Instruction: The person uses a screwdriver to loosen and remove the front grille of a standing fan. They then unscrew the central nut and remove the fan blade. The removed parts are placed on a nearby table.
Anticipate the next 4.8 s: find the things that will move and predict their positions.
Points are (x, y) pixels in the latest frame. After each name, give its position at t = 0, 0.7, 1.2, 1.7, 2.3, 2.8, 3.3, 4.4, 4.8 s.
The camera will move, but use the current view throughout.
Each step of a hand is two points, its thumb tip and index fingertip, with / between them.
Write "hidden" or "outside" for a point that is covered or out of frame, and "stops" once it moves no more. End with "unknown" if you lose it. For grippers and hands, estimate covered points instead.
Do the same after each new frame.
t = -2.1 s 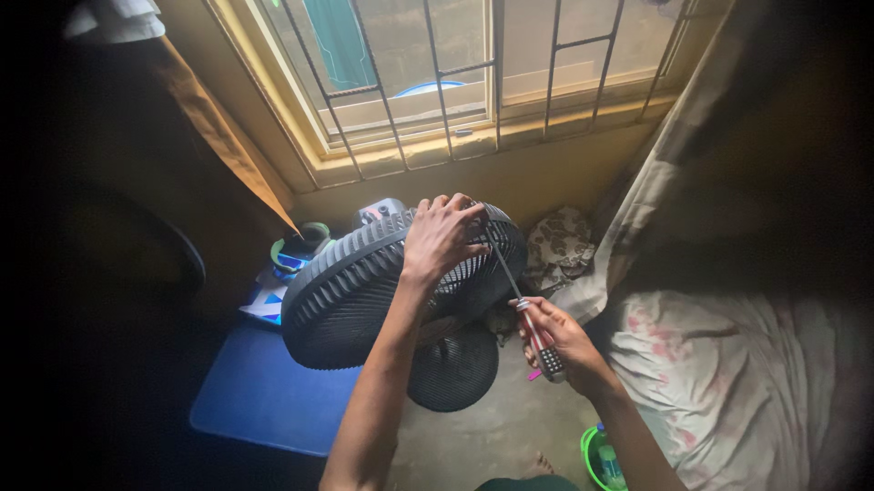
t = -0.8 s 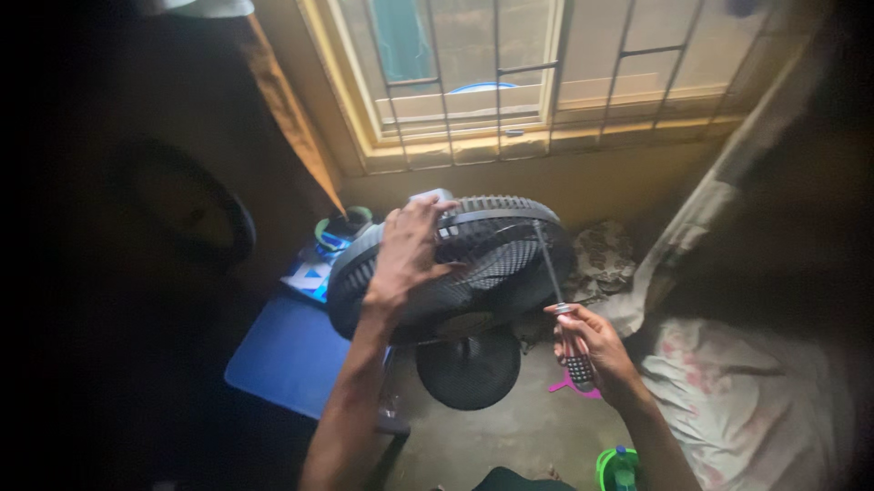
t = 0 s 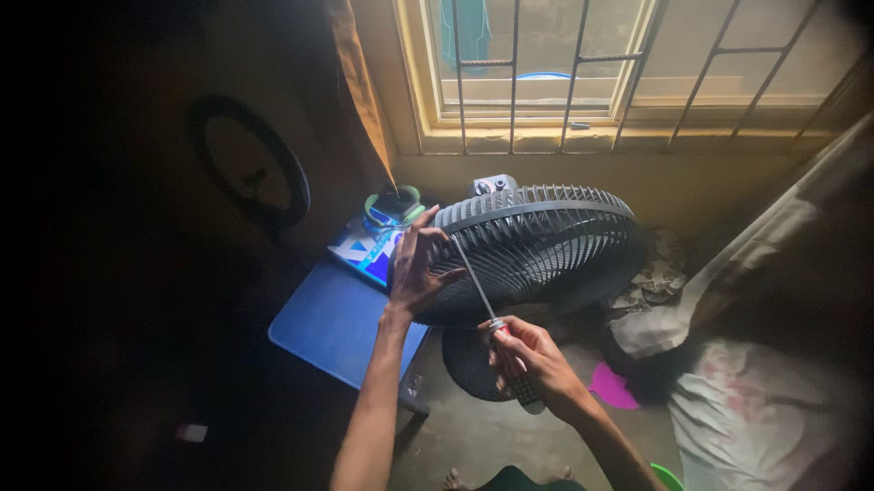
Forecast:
screwdriver with stars-and-stripes handle: (496, 325) (484, 325) (484, 327) (481, 330) (473, 331) (468, 333) (466, 333) (478, 331) (475, 333)
right hand: (498, 330)/(479, 331) (487, 331)/(469, 334) (483, 338)/(473, 333) (480, 340)/(472, 339) (482, 340)/(459, 340) (479, 343)/(454, 341) (475, 340)/(450, 339) (483, 335)/(459, 341) (487, 341)/(468, 354)

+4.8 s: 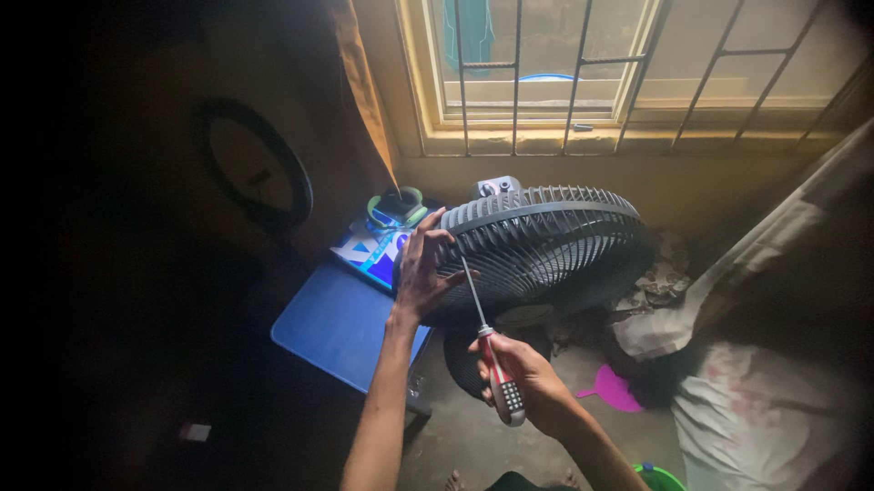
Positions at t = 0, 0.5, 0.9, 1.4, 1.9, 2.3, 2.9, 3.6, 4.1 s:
screwdriver with stars-and-stripes handle: (485, 331) (612, 262) (610, 232) (605, 219) (604, 215) (597, 221) (496, 293) (285, 419) (334, 383)
black front fan grille: (529, 273) (523, 276) (522, 270) (522, 268) (524, 264) (518, 273) (444, 345) (264, 425) (293, 357)
left hand: (480, 277)/(448, 235) (481, 274)/(442, 227) (481, 273)/(441, 226) (480, 268)/(449, 235) (477, 268)/(448, 235) (472, 289)/(425, 248) (406, 382)/(382, 349) (270, 473)/(250, 437) (310, 427)/(300, 416)
right hand: (497, 340)/(477, 353) (582, 278)/(598, 260) (605, 238)/(619, 212) (603, 230)/(615, 214) (597, 227)/(612, 225) (595, 232)/(607, 227) (498, 309)/(482, 271) (294, 439)/(282, 412) (351, 384)/(341, 375)

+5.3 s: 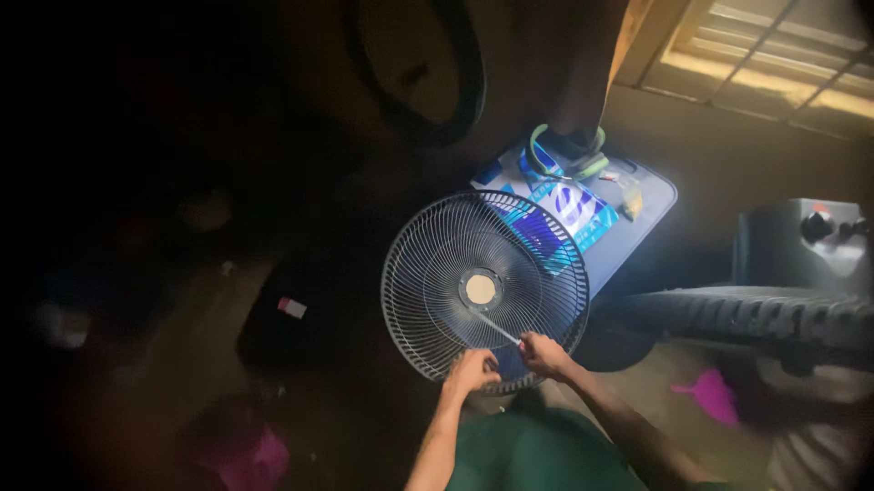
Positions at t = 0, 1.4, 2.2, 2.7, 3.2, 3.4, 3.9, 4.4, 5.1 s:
screwdriver with stars-and-stripes handle: (516, 341) (504, 329) (606, 382) (602, 384) (523, 342) (511, 340) (499, 326) (496, 321) (469, 284)
black front fan grille: (482, 291) (509, 289) stops
left hand: (497, 380)/(493, 364) (492, 304)/(497, 308) (641, 366)/(632, 368) (629, 388)/(637, 391) (483, 342)/(465, 337) (480, 331)/(466, 328) (480, 324)/(445, 308) (482, 326)/(449, 303) (742, 383)/(741, 363)
right hand: (522, 350)/(522, 344) (495, 347)/(506, 347) (619, 407)/(621, 416) (647, 435)/(650, 405) (582, 346)/(586, 343) (555, 332)/(560, 326) (527, 318)/(544, 308) (529, 319)/(539, 307) (743, 361)/(732, 349)

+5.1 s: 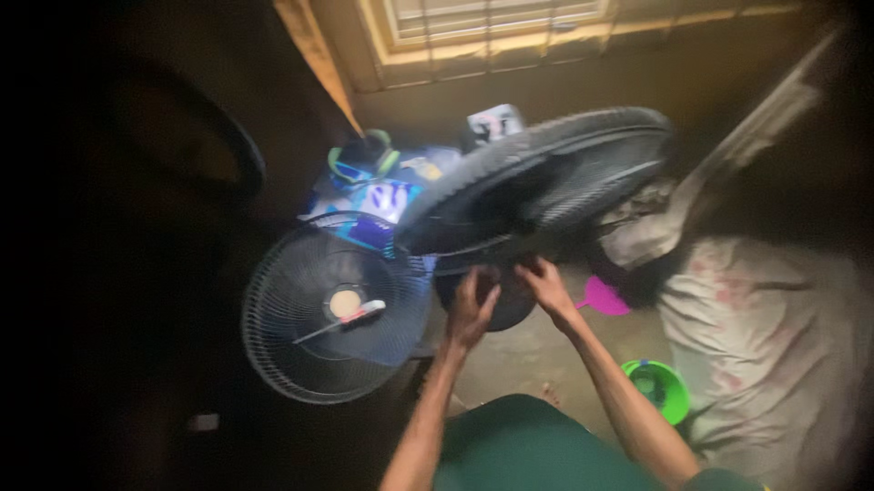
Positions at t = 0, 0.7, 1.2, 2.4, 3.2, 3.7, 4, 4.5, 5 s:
black standing fan: (530, 184) (534, 189) (527, 192) (555, 177) (553, 178) (573, 166) (554, 174) (545, 177) (540, 177)
dark fan blade: (526, 205) (526, 205) (523, 210) (551, 193) (544, 198) (588, 178) (558, 188) (549, 192) (538, 198)
black central nut: (520, 229) (537, 224) (533, 228) (553, 206) (561, 210) (557, 207) (548, 214) stops
left hand: (497, 290)/(493, 274) (528, 230)/(518, 231) (529, 232)/(524, 215) (535, 213)/(539, 222) (530, 225)/(526, 220) (567, 204)/(543, 191) (542, 219)/(531, 212) (527, 213)/(521, 222) (523, 232)/(525, 228)
right hand: (519, 270)/(517, 264) (540, 215)/(524, 215) (525, 230)/(529, 239) (554, 216)/(548, 239) (552, 221)/(568, 220) (559, 218)/(553, 229) (560, 224)/(552, 231) (560, 223)/(539, 237) (547, 227)/(541, 233)

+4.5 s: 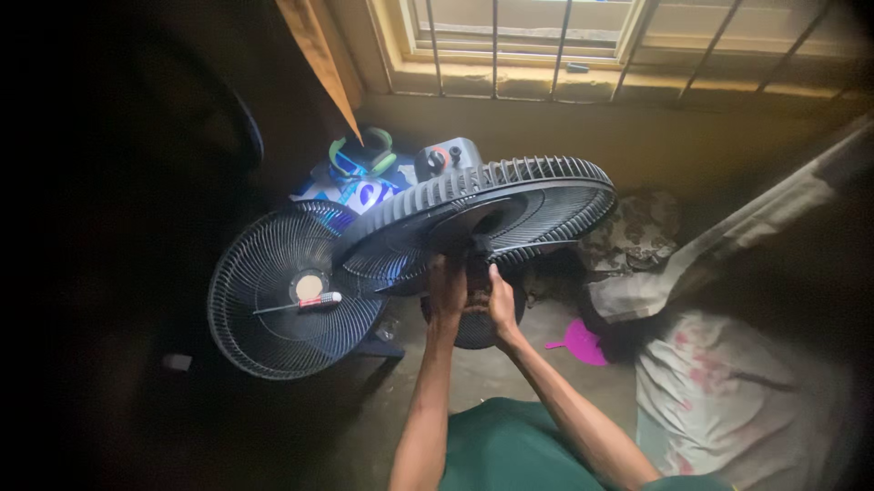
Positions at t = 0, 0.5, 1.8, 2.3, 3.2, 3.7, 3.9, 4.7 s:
left hand: (460, 250)/(459, 256) (464, 265)/(471, 261) (472, 264)/(483, 273) (481, 284)/(480, 260) (471, 266)/(477, 263) (469, 262)/(478, 261) (468, 262)/(476, 259) (462, 259)/(479, 261)
right hand: (494, 265)/(475, 274) (482, 266)/(479, 270) (426, 351)/(411, 333) (438, 332)/(428, 319) (436, 332)/(428, 320) (438, 330)/(428, 321) (436, 330)/(427, 319) (431, 336)/(420, 319)

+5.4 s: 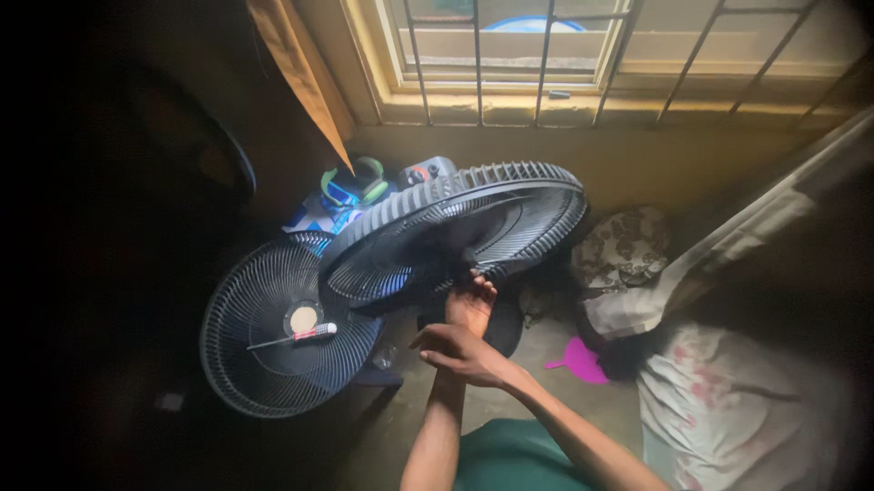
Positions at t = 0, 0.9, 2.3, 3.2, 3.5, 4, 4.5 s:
left hand: (456, 284)/(471, 277) (454, 284)/(474, 279) (450, 281)/(464, 278) (454, 276)/(468, 282) (464, 276)/(478, 285) (464, 277)/(482, 299) (478, 298)/(467, 298)
right hand: (422, 356)/(415, 348) (481, 291)/(485, 261) (488, 337)/(488, 326) (486, 311)/(485, 303) (483, 288)/(481, 283) (497, 272)/(494, 263) (414, 341)/(401, 309)

